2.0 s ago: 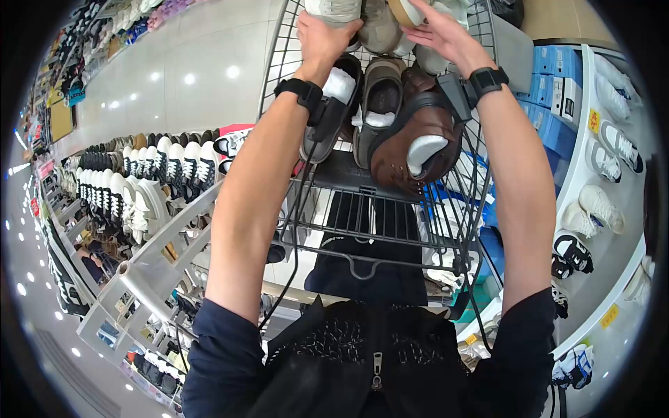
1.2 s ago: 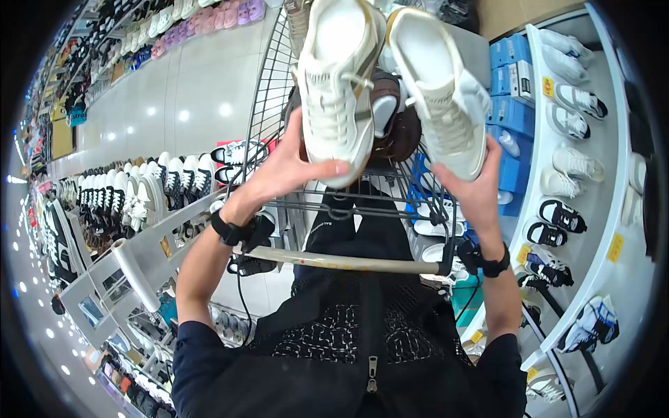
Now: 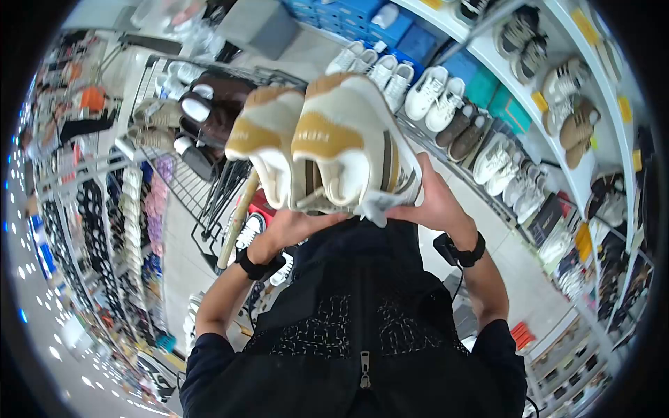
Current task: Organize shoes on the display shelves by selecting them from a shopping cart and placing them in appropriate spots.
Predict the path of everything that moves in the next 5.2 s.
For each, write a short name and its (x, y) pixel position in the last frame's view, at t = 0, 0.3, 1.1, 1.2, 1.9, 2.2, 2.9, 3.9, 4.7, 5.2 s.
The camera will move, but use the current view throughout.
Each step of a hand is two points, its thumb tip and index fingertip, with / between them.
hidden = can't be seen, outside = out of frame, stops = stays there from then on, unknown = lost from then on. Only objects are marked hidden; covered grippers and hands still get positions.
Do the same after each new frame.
cream sneaker with mustard heel: (270, 146) (394, 170) (531, 236) (537, 242) (553, 270) (557, 284) (575, 266) (557, 238) (551, 220) (552, 216)
cream sneaker with mustard heel and tag: (355, 144) (451, 178) (544, 265) (547, 269) (556, 293) (559, 305) (572, 278) (562, 248) (559, 230) (558, 225)
left hand: (344, 222)/(341, 184) (415, 237)/(411, 193) (510, 270)/(510, 224) (524, 266)/(516, 231) (541, 285)/(538, 258) (544, 302)/(550, 278) (569, 279)/(565, 262) (553, 252)/(547, 236) (546, 234)/(542, 215) (546, 228)/(543, 212)
right hand: (384, 219)/(403, 159) (447, 235)/(460, 192) (528, 275)/(535, 255) (533, 278)/(537, 260) (546, 299)/(545, 287) (549, 310)/(550, 299) (569, 282)/(562, 277) (556, 254)/(554, 247) (552, 235)/(553, 229) (549, 230)/(553, 229)

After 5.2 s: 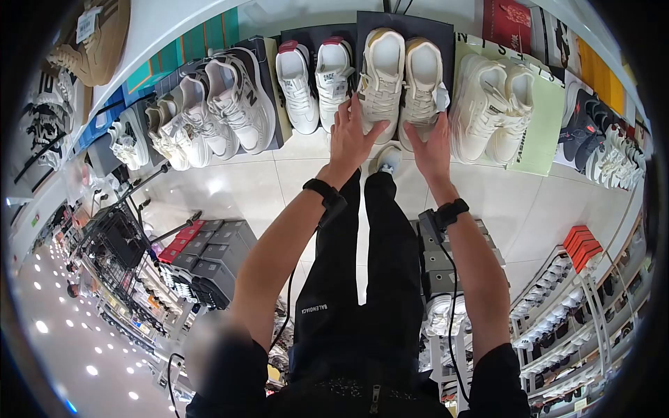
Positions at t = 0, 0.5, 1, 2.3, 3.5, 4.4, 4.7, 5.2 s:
cream sneaker with mustard heel: (382, 84) (379, 87) (379, 88) (361, 104) stops
cream sneaker with mustard heel and tag: (421, 92) (424, 95) (419, 96) (408, 107) stops
taupe sneaker with orange stripe: hidden hidden hidden hidden (90, 310) (106, 262) (105, 261) (86, 288)
taupe sneaker with orange stripe and tag: hidden hidden hidden hidden (87, 307) (100, 254) (96, 258) (80, 282)
left hand: (388, 125)/(352, 95) (387, 127)/(352, 101) (386, 136)/(359, 107) (143, 376)/(149, 372) (103, 319)/(105, 318) (107, 253)/(119, 261) (106, 254)/(115, 258) (87, 284)/(94, 279)
right hand: (410, 121)/(441, 104) (408, 126)/(444, 107) (402, 148)/(439, 125) (136, 371)/(131, 358) (78, 289)/(80, 287) (104, 251)/(105, 238) (98, 257)/(101, 245) (82, 274)/(84, 265)

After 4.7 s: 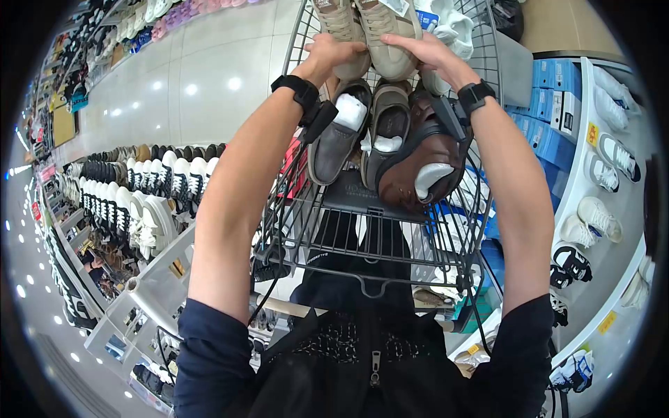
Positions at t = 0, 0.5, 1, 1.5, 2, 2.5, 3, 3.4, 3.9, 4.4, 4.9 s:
taupe sneaker with orange stripe: (341, 31) (380, 137) (444, 383) (430, 398) (405, 408) (405, 410) (409, 409) (397, 409) (390, 402) (410, 398) (436, 385)
taupe sneaker with orange stripe and tag: (390, 36) (482, 175) (462, 381) (421, 412) outside (391, 415) (393, 411) (386, 409) (380, 410) (397, 404) (426, 388)
left hand: (363, 45)/(324, 43) (395, 193)/(359, 124) (397, 400)/(445, 344) (409, 407)/(440, 379) (389, 414)/(410, 400) (390, 415)/(414, 404) (396, 414)/(419, 404) (385, 414)/(405, 408) (378, 409)/(396, 401) (393, 405)/(406, 399) (423, 393)/(434, 388)
right hand: (384, 37)/(398, 37) (473, 198)/(469, 152) (418, 383)/(450, 363) (398, 407)/(410, 406) (379, 415)/outside (377, 415)/(384, 411) (380, 412)/(386, 408) (374, 411)/(382, 406) (369, 414)/(379, 406) (387, 409)/(395, 399) (419, 390)/(422, 389)

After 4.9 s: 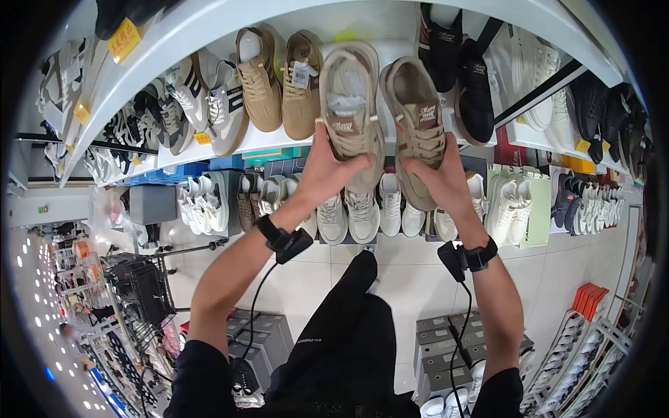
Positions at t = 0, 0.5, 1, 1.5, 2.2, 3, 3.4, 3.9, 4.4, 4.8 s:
taupe sneaker with orange stripe: (351, 115) (346, 63) (344, 51) (336, 64) stops
taupe sneaker with orange stripe and tag: (416, 127) (403, 97) (394, 83) (382, 92) stops
left hand: (372, 157)/(345, 125) (366, 82)/(332, 57) (369, 80)/(323, 54) (367, 120)/(328, 85) (221, 405)/(227, 400) (118, 373)/(119, 371) (117, 368)/(117, 365) (95, 339)/(96, 336) (125, 300)/(127, 298) (124, 298)/(128, 297)
right hand: (409, 161)/(430, 136) (393, 120)/(420, 105) (375, 111)/(419, 92) (387, 149)/(428, 122) (356, 415)/(352, 401) (112, 344)/(114, 338) (92, 321)/(95, 321) (84, 296)/(87, 295) (123, 294)/(125, 276) (120, 295)/(122, 279)

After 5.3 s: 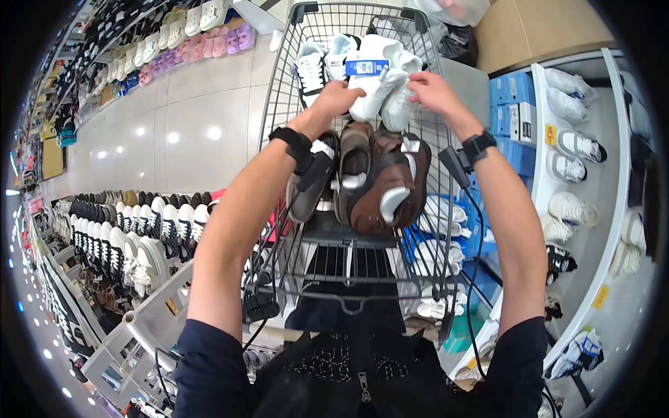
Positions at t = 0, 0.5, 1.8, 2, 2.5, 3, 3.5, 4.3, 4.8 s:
white sneaker with blue tag: (372, 75) (375, 79) (521, 352) (499, 395) (476, 417) (492, 411) (540, 391) (573, 359) (607, 339)
plain white sneaker: (399, 92) (405, 91) (510, 372) (485, 407) outside outside (524, 416) (560, 388) (587, 375)
left hand: (371, 100)/(356, 99) (381, 107)/(337, 91) (473, 407)/(514, 352) outside/(500, 397) outside/(480, 416) outside/(498, 409) (515, 409)/(545, 387) (549, 378)/(581, 353) (594, 356)/(613, 331)
right hand: (404, 86)/(405, 80) (402, 94)/(406, 89) (513, 387)/(524, 368) (473, 413)/(493, 399) outside outside (513, 414)/(523, 410) (544, 384)/(555, 387) (583, 369)/(587, 370)

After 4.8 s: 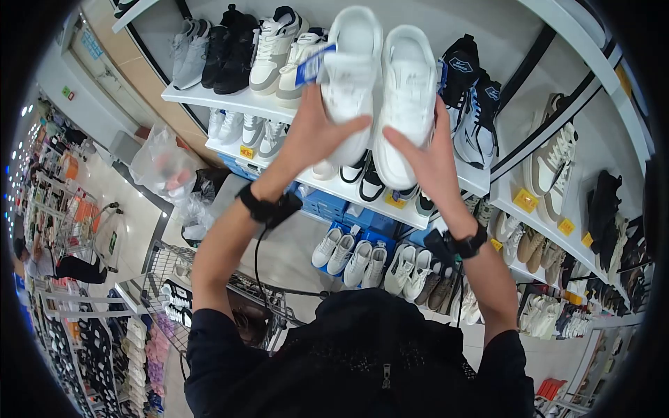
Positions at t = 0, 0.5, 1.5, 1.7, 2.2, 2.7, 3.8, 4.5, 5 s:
white sneaker with blue tag: (350, 84) (353, 43) (361, 49) (360, 50) (362, 50) (361, 56) hidden hidden hidden
plain white sneaker: (405, 104) (389, 97) (388, 88) (389, 88) (390, 90) (392, 94) hidden hidden hidden
left hand: (365, 111)/(337, 79) (370, 58)/(352, 39) (378, 64)/(361, 41) (376, 65)/(355, 45) (370, 86)/(338, 58) (359, 95)/(334, 75) outside (151, 345)/(154, 341) (183, 315)/(191, 321)
right hand: (387, 128)/(427, 94) (371, 104)/(412, 96) (367, 107)/(410, 95) (367, 103)/(410, 93) (363, 123)/(409, 103) (403, 160)/(411, 140) (230, 367)/(226, 366) (160, 328)/(164, 328) (185, 308)/(194, 298)

